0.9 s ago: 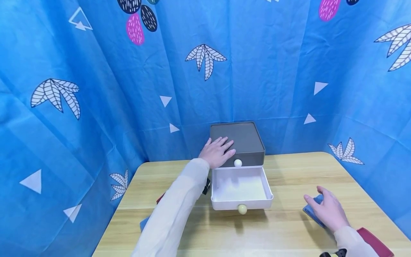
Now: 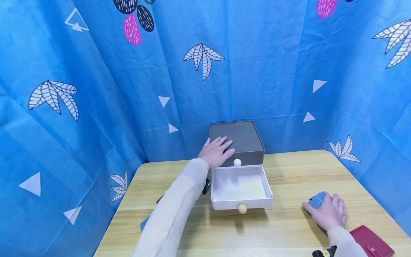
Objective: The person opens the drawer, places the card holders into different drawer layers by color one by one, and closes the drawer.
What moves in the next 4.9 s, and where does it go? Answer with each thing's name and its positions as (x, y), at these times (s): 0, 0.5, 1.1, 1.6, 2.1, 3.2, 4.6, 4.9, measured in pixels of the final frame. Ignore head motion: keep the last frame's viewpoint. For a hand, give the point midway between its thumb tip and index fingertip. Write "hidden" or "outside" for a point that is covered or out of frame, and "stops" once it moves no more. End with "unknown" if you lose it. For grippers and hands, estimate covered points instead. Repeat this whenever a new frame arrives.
blue card holder: (320, 205) (316, 202) (300, 200) (288, 197) stops
right hand: (315, 198) (311, 199) (294, 196) (281, 195) (279, 198) (287, 197) (281, 196) (283, 195)

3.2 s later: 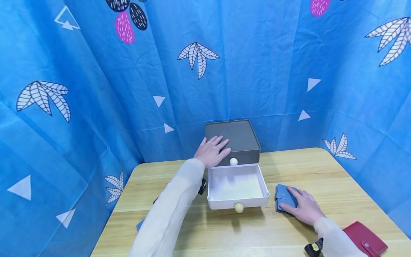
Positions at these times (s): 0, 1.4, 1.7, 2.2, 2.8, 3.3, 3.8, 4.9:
blue card holder: (286, 198) (284, 197) (284, 199) (285, 200) (285, 201) (284, 198) (283, 192) (287, 177)
right hand: (283, 196) (278, 195) (279, 193) (282, 195) (280, 197) (281, 193) (282, 188) (286, 173)

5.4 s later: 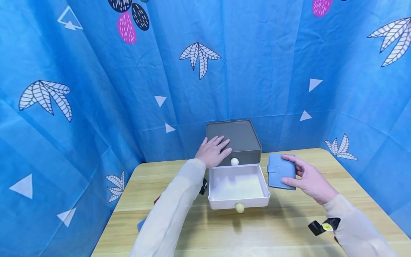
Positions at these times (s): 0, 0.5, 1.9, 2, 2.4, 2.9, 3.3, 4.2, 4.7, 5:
blue card holder: (282, 171) (270, 172) (249, 183) (248, 183) (242, 184) (233, 187) (227, 187) (220, 188) stops
right hand: (281, 168) (268, 169) (246, 176) (245, 176) (238, 178) (227, 182) (221, 184) (214, 185) (214, 186) (217, 188)

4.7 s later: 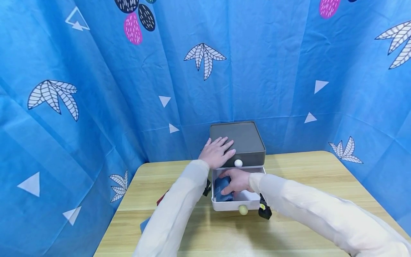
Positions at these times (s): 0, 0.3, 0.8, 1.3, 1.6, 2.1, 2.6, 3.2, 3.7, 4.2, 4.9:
right hand: (218, 187) (221, 189) (223, 190) (223, 191) (224, 191) (224, 191) (226, 188) (238, 165) (244, 145) (242, 140) (240, 140)

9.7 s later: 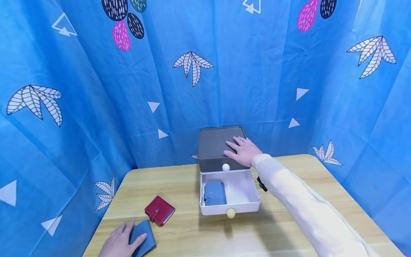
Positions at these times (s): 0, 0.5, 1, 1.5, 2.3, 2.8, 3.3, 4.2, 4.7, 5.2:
blue card holder with snap button: (143, 238) (142, 239) (146, 238) (156, 243) (179, 239) (184, 234) stops
left hand: (135, 230) (135, 237) (139, 238) (152, 242) (177, 235) (182, 229) (182, 230) (184, 228) (181, 229) (180, 231)

